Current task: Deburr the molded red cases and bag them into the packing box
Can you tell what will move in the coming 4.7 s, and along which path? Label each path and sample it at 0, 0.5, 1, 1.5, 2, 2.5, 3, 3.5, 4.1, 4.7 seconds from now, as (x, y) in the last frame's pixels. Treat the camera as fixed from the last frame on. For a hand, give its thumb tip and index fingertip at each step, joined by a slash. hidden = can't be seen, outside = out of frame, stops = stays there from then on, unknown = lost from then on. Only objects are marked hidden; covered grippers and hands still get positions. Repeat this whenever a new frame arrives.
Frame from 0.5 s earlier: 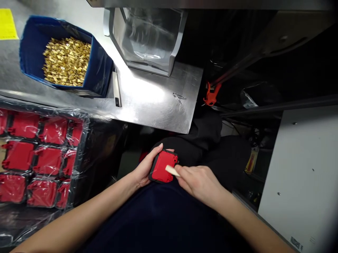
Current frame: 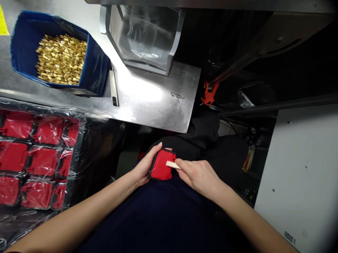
red and black molded case: (162, 165) (162, 164) (161, 163) (158, 165) (152, 163) (144, 162) (149, 167) (156, 180) (159, 166) (160, 163)
half-round wooden deburring tool: (173, 165) (171, 163) (170, 159) (160, 154) (148, 105) stops
orange air blow gun: (209, 94) (209, 94) (209, 94) (209, 94) (208, 93) (204, 124) (186, 180) (215, 163) (219, 134) (202, 94)
left hand: (163, 144)/(172, 151) (162, 144)/(171, 151) (161, 143)/(171, 150) (157, 142)/(168, 149) (144, 142)/(160, 144) (134, 143)/(148, 142) (144, 158)/(153, 149) (155, 213)/(167, 156) (168, 179)/(173, 153) (163, 154)/(166, 142)
right hand: (176, 172)/(173, 169) (174, 172)/(171, 169) (174, 170)/(171, 166) (165, 156)/(166, 153) (209, 96)/(205, 89) (210, 121)/(204, 118) (203, 178)/(200, 176) (224, 178)/(239, 181) (226, 132)/(215, 126) (209, 93)/(202, 86)

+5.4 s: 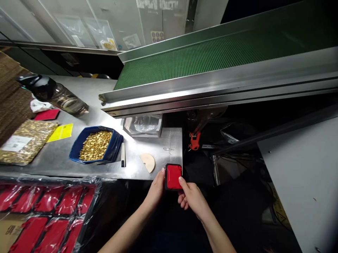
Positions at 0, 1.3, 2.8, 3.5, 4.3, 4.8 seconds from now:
red and black molded case: (174, 177) (172, 163) (172, 163) (172, 163) (178, 163) (184, 218)
clear plastic bag: hidden (146, 124) (200, 191) (195, 196) (164, 207) (184, 203)
left hand: (165, 170)/(172, 174) (151, 121)/(149, 120) (194, 189)/(191, 184) (188, 192)/(187, 192) (156, 200)/(149, 214) (173, 196)/(167, 207)
right hand: (179, 177)/(177, 194) (187, 185)/(183, 191) (200, 191)/(206, 207) (204, 203)/(203, 202) (180, 168)/(178, 169) (195, 240)/(191, 241)

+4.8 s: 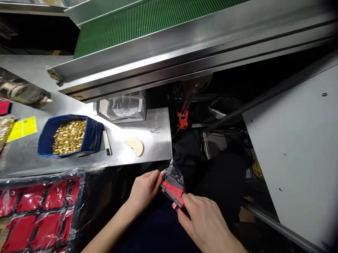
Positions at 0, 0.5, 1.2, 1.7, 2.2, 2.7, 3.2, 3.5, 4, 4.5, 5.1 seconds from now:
red and black molded case: (173, 191) (183, 189) (187, 177) (184, 181) (179, 186) (168, 197) (175, 199) (173, 193) (173, 197) (174, 188) (177, 190)
clear plastic bag: (173, 179) (184, 176) (190, 170) (187, 180) (186, 186) (173, 190) (180, 196) (176, 190) (174, 194) (177, 188) (179, 188)
left hand: (162, 175)/(156, 185) (171, 179)/(173, 175) (185, 193)/(183, 192) (190, 211)/(192, 192) (177, 199)/(185, 172) (160, 192)/(177, 180) (172, 215)/(183, 176) (175, 199)/(180, 173) (178, 206)/(179, 180) (180, 205)/(178, 181) (178, 204)/(178, 171)
right hand: (183, 206)/(181, 208) (190, 200)/(189, 201) (191, 180)/(192, 190) (189, 175)/(186, 186) (213, 182)/(209, 182) (192, 190)/(193, 195) (193, 177)/(189, 178) (184, 200)/(185, 179) (185, 182)/(182, 188) (184, 200)/(180, 190) (181, 190)/(181, 195)

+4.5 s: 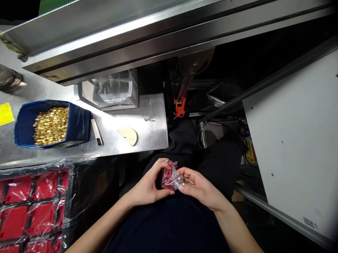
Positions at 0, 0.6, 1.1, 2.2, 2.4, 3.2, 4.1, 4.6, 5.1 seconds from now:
red and black molded case: (168, 177) (172, 179) (170, 175) (188, 162) (177, 172) (198, 197) (139, 192) outside outside
clear plastic bag: (171, 177) (173, 177) (171, 175) (189, 161) (178, 168) (199, 199) (141, 193) outside outside
left hand: (174, 193)/(172, 170) (172, 192)/(173, 160) (172, 175)/(174, 158) (166, 171)/(173, 172) (167, 154)/(182, 164) (182, 192)/(195, 174) (129, 199)/(133, 182) outside outside
right hand: (178, 189)/(174, 179) (175, 179)/(176, 183) (174, 185)/(172, 191) (193, 162)/(190, 162) (181, 179)/(179, 179) (189, 174)/(187, 174) (182, 167)/(174, 165) (163, 186)/(161, 178) (164, 185)/(163, 179)

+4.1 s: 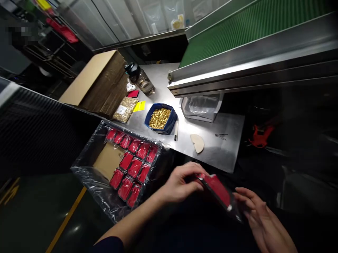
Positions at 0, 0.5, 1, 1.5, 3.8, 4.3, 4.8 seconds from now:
red and black molded case: (218, 191) (111, 162) (116, 158) stops
clear plastic bag: (220, 193) (111, 162) (116, 158) stops
left hand: (208, 190)/(210, 179) (123, 150)/(120, 153) (122, 152)/(117, 155) (118, 153)/(117, 153) unknown
right hand: (258, 200)/(239, 190) (220, 202)/(216, 193) (220, 202)/(217, 195) (219, 200)/(216, 197) unknown

